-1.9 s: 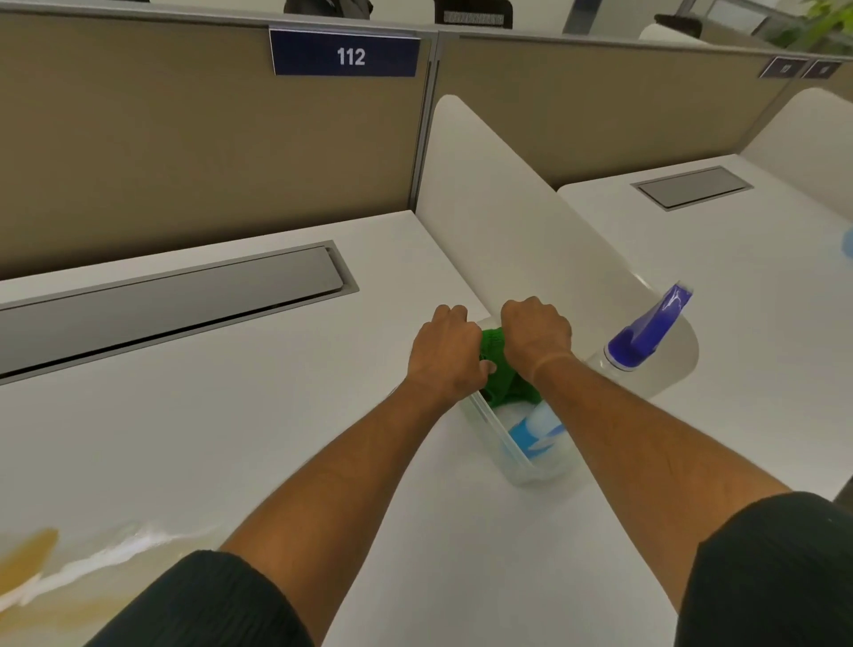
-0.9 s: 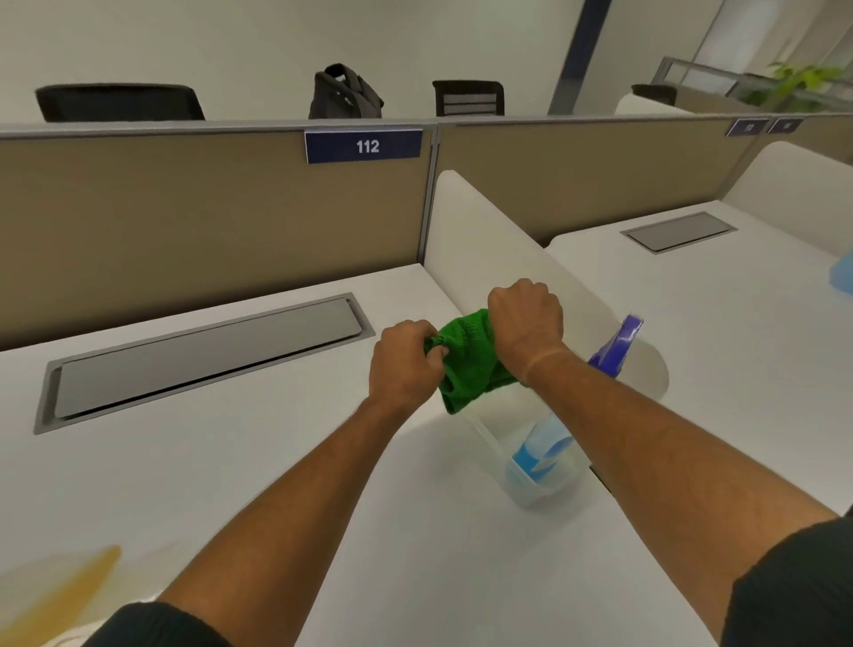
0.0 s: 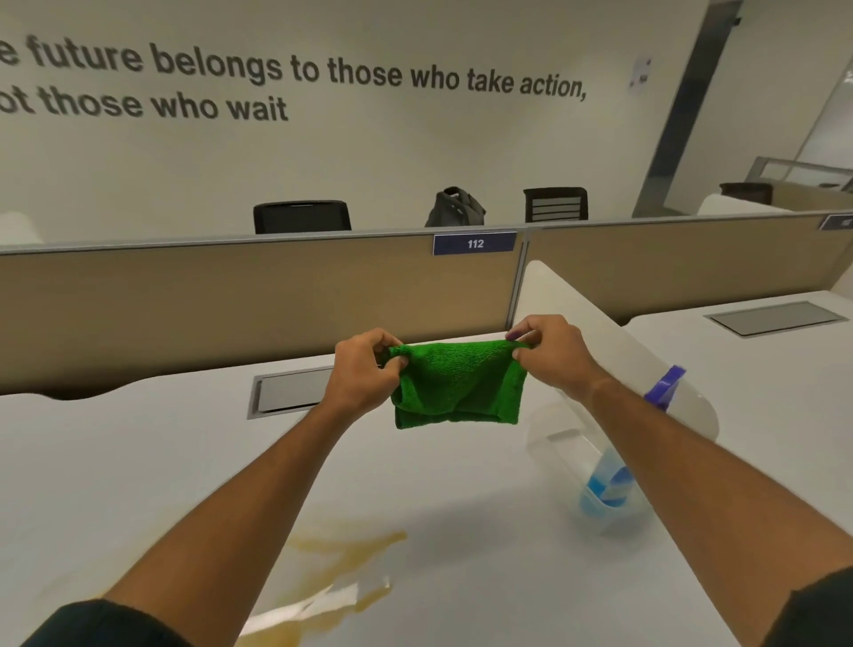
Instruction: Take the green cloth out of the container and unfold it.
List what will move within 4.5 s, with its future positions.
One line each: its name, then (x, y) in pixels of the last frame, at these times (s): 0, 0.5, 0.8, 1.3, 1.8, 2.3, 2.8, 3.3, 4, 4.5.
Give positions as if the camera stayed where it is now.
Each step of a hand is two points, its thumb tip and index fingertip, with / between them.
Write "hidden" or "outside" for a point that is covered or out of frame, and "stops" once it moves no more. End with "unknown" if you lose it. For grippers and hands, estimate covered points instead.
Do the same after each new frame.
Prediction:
green cloth: (458, 383) (419, 429) (309, 530) (205, 487) (141, 460) (133, 443) (183, 412) (264, 418) (302, 429) (294, 434)
left hand: (402, 360)/(403, 354) (328, 429)/(327, 428) (283, 464)/(282, 462) (149, 419)/(143, 417) (18, 413)/(0, 412) (5, 410)/outside (81, 378)/(71, 371) (160, 438)/(161, 436) (270, 382)/(261, 342) (260, 372)/(259, 349)
right hand: (522, 354)/(509, 341) (482, 362)/(472, 361) (417, 417)/(407, 419) (306, 470)/(304, 408) (260, 434)/(250, 415) (266, 430)/(213, 397) (262, 404)/(260, 374) (261, 327)/(260, 330) (249, 366)/(239, 352) (277, 375)/(274, 370)

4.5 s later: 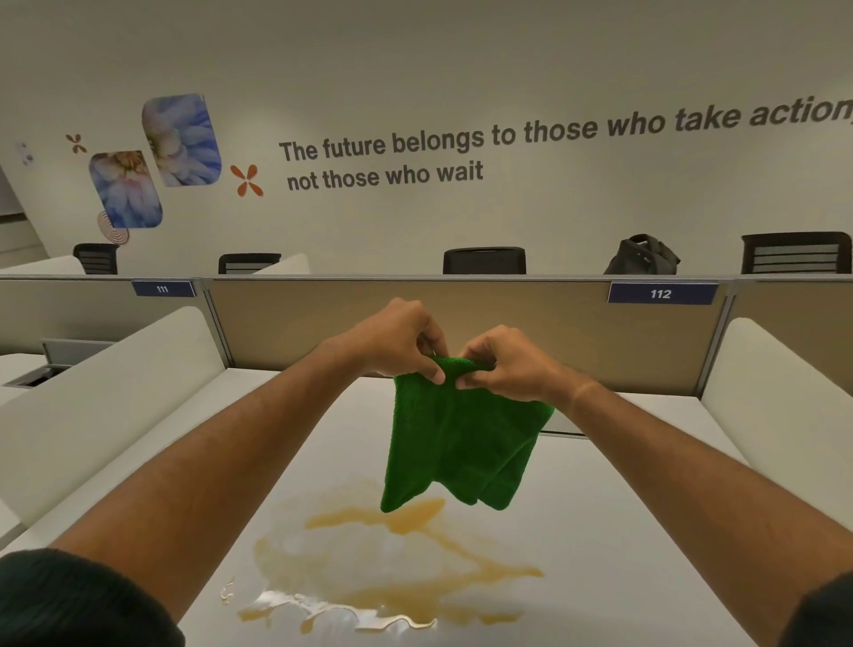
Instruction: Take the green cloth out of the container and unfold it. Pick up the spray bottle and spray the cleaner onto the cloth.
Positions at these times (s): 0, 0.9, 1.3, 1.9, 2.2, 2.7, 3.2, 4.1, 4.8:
green cloth: (460, 431) (410, 427) (398, 418) (441, 408) (453, 413) (452, 415) (448, 404) (434, 405) (393, 393)
clear spray bottle with blue trigger head: outside outside outside outside outside outside outside (622, 481) (461, 535)
left hand: (444, 376)/(445, 359) (404, 376)/(399, 361) (402, 364)/(393, 353) (442, 356)/(433, 348) (453, 361)/(441, 355) (450, 362)/(441, 354) (444, 353)/(437, 346) (431, 355)/(423, 350) (389, 342)/(383, 338)
right hand: (454, 382)/(452, 378) (434, 382)/(425, 368) (506, 374)/(503, 357) outside outside outside outside (615, 370)/(626, 375) (437, 441)/(425, 432)

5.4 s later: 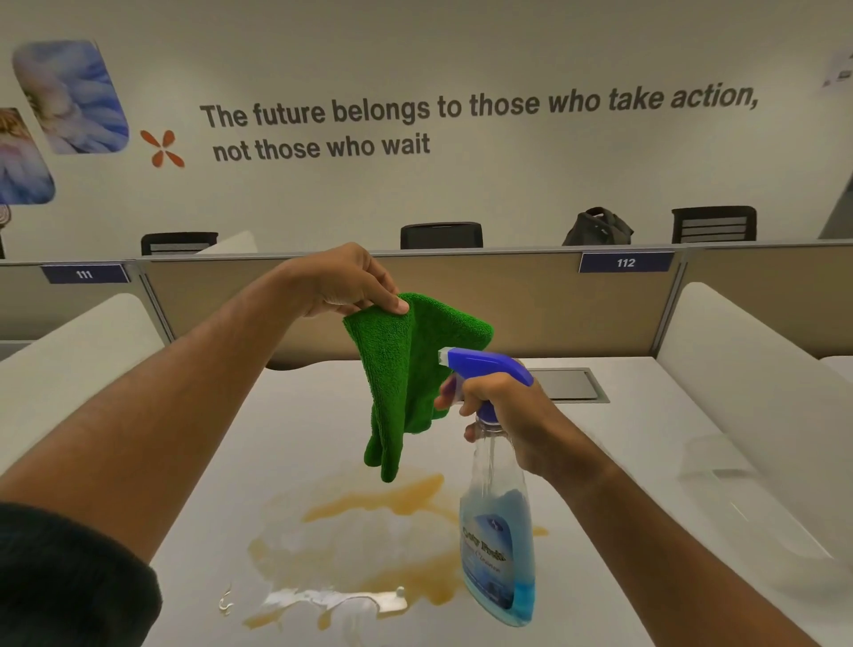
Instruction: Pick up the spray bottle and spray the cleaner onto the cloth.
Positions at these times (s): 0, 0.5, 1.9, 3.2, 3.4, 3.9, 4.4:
green cloth: (411, 367) (410, 368) (410, 363) (462, 377) (479, 383) (542, 404) (622, 438)
clear spray bottle with blue trigger head: (496, 496) (500, 495) (531, 505) (581, 479) (646, 494) (800, 570) outside
left hand: (405, 312)/(396, 308) (404, 314)/(396, 307) (403, 307)/(395, 302) (461, 327)/(450, 323) (480, 335)/(469, 330) (548, 359)/(535, 355) (628, 393)/(617, 390)
right hand: (459, 406)/(450, 405) (462, 404)/(456, 407) (493, 410)/(491, 398) (599, 392)/(611, 387) (677, 405)/(698, 404) (846, 473)/outside outside

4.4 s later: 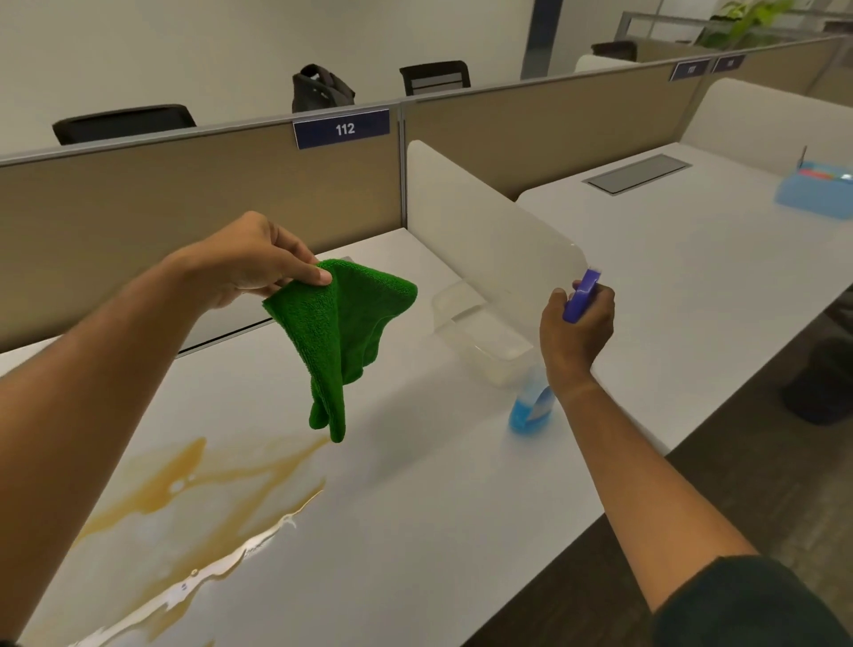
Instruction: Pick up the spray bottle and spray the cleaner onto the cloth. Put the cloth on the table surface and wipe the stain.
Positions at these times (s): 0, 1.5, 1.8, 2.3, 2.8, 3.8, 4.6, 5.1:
green cloth: (340, 330) (225, 355) (123, 386) (39, 458) (59, 476) outside (77, 588) (99, 575)
left hand: (331, 279)/(321, 278) (201, 294)/(192, 290) (69, 329)/(60, 327) outside outside outside outside/(25, 603) outside
right hand: (558, 291)/(581, 288) (277, 308)/(277, 254) (194, 322)/(181, 299) (78, 328)/(82, 331) (61, 365)/(43, 362) (78, 435)/(54, 433) (112, 600)/(129, 565) (9, 640)/(54, 538)

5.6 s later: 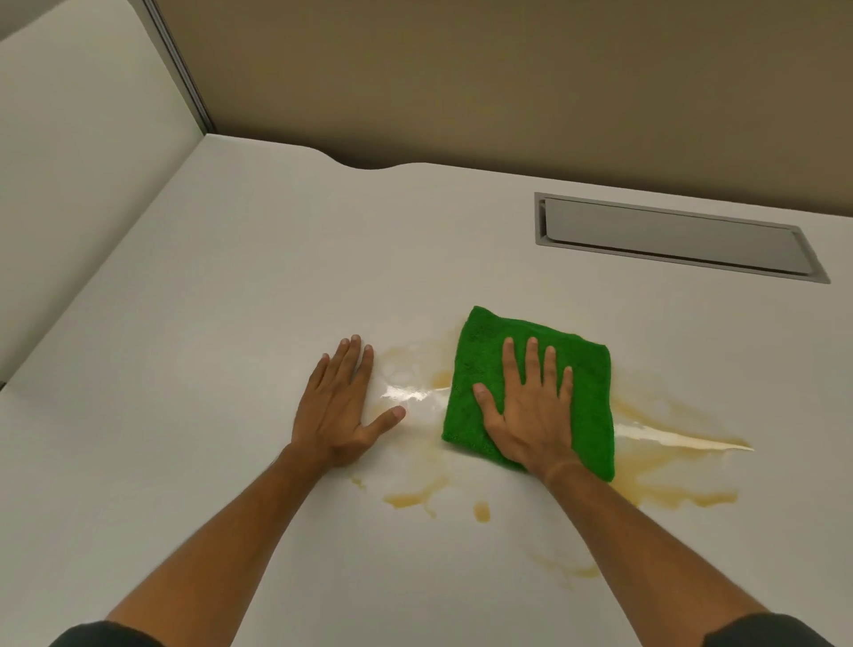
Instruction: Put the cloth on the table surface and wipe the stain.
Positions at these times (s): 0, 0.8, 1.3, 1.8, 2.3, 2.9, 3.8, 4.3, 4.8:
green cloth: (532, 394) (500, 375) (450, 377) (435, 372) (421, 420) (518, 419) (558, 425) (565, 372) (539, 363)
left hand: (396, 404)/(365, 345) (329, 375)/(329, 331) (331, 376)/(328, 332) (331, 376)/(329, 331) (329, 376)/(328, 331) (330, 377)/(328, 333) (381, 378)/(368, 331) stops
right hand: (478, 381)/(508, 338) (439, 379)/(465, 334) (396, 375)/(407, 332) (382, 366)/(400, 327) (364, 410)/(389, 367) (462, 393)/(496, 359) (506, 411)/(531, 371) (506, 358)/(517, 320) (482, 354)/(494, 316)

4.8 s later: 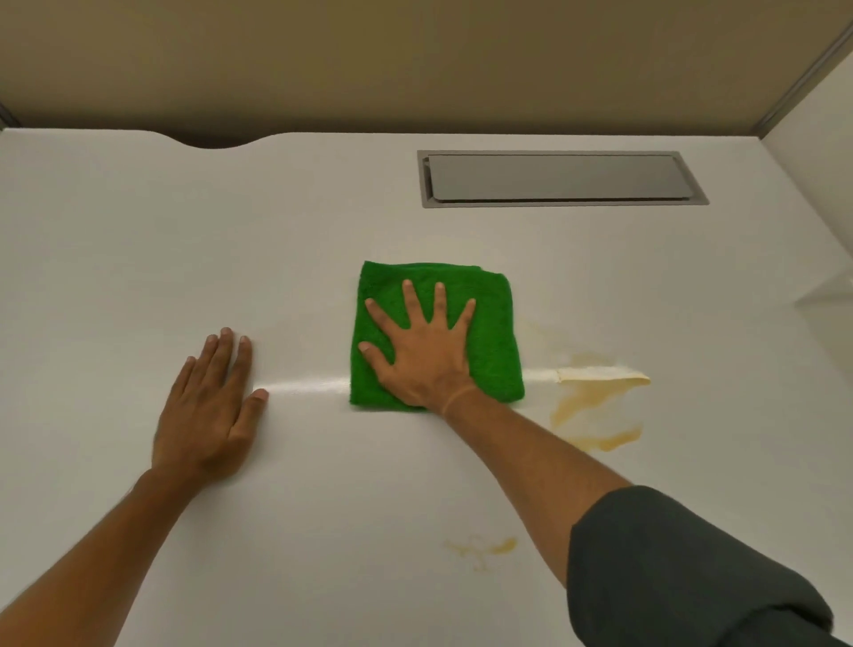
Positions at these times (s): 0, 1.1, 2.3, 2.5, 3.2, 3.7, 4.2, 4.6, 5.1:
green cloth: (436, 336) (590, 381) (620, 387) (561, 428) (503, 526) (489, 481) (453, 439) (411, 420) (352, 393)
left hand: (257, 388)/(240, 339) (396, 377)/(375, 323) (396, 377)/(377, 324) (395, 378)/(377, 324) (359, 445)/(337, 383) (345, 462)/(321, 397) (304, 453)/(274, 390) (251, 451)/(218, 392) (237, 443)/(207, 386)
right hand: (370, 339)/(381, 294) (525, 364)/(561, 326) (559, 368)/(598, 336) (496, 426)/(520, 372) (436, 532)/(462, 454) (421, 485)/(451, 421) (386, 436)/(421, 379) (342, 422)/(374, 366) (282, 400)/(316, 345)

